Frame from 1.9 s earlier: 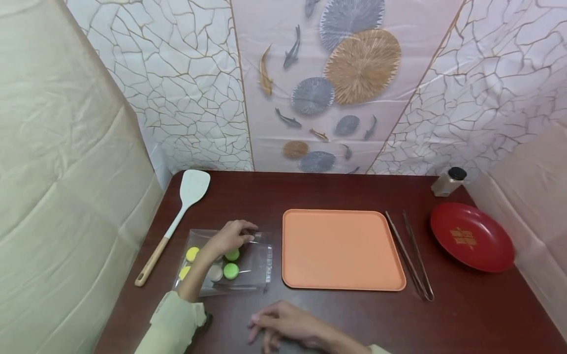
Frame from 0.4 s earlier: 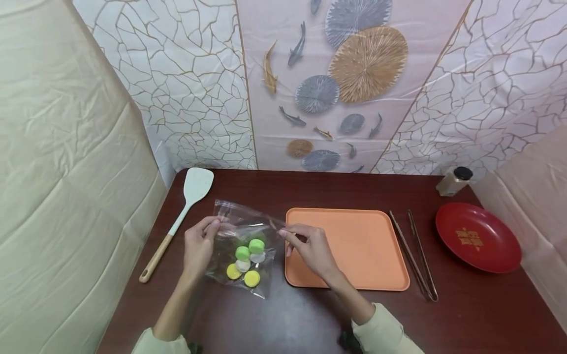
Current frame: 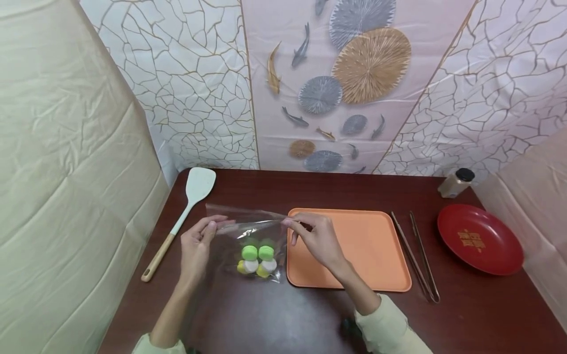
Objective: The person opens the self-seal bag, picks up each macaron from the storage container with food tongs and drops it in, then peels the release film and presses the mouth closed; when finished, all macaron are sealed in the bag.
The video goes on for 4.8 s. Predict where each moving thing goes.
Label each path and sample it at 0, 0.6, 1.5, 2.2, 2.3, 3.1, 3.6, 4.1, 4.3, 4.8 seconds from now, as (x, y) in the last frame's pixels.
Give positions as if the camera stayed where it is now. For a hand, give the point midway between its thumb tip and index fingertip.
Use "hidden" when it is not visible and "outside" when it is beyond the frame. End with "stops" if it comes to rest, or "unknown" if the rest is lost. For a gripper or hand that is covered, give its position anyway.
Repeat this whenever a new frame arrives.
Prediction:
left hand: (229, 218) (234, 217) (244, 209) (246, 209) (247, 210) (245, 210) (244, 210) (243, 210) (243, 209) (243, 203)
right hand: (289, 224) (294, 222) (306, 209) (243, 207) (243, 207) (245, 204) (245, 203) (243, 205) (249, 203) (276, 203)

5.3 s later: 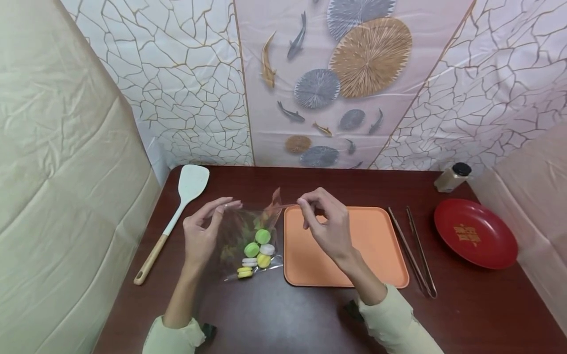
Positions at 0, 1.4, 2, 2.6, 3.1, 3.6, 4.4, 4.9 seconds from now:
thin clear release film strip: (273, 206) (327, 213) (418, 281) (426, 272) (423, 273) stops
right hand: (305, 203) (399, 211) (435, 251) (418, 234) (371, 209) (276, 201) (294, 216) (296, 217)

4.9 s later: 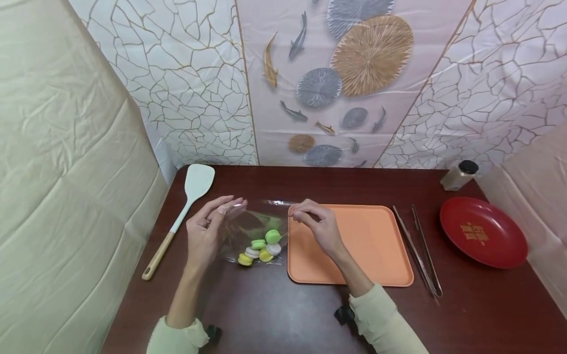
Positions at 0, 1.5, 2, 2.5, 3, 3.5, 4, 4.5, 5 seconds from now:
clear self-seal bag of macarons: (255, 234) (257, 237) (257, 239) (255, 241) (255, 240) (255, 251) (248, 255) (250, 250) (250, 250)
left hand: (237, 201) (241, 212) (243, 208) (239, 207) (236, 210) (223, 229) (228, 219) (240, 214) (239, 220)
right hand: (298, 214) (300, 214) (265, 220) (275, 222) (296, 225) (297, 246) (287, 219) (284, 214) (287, 210)

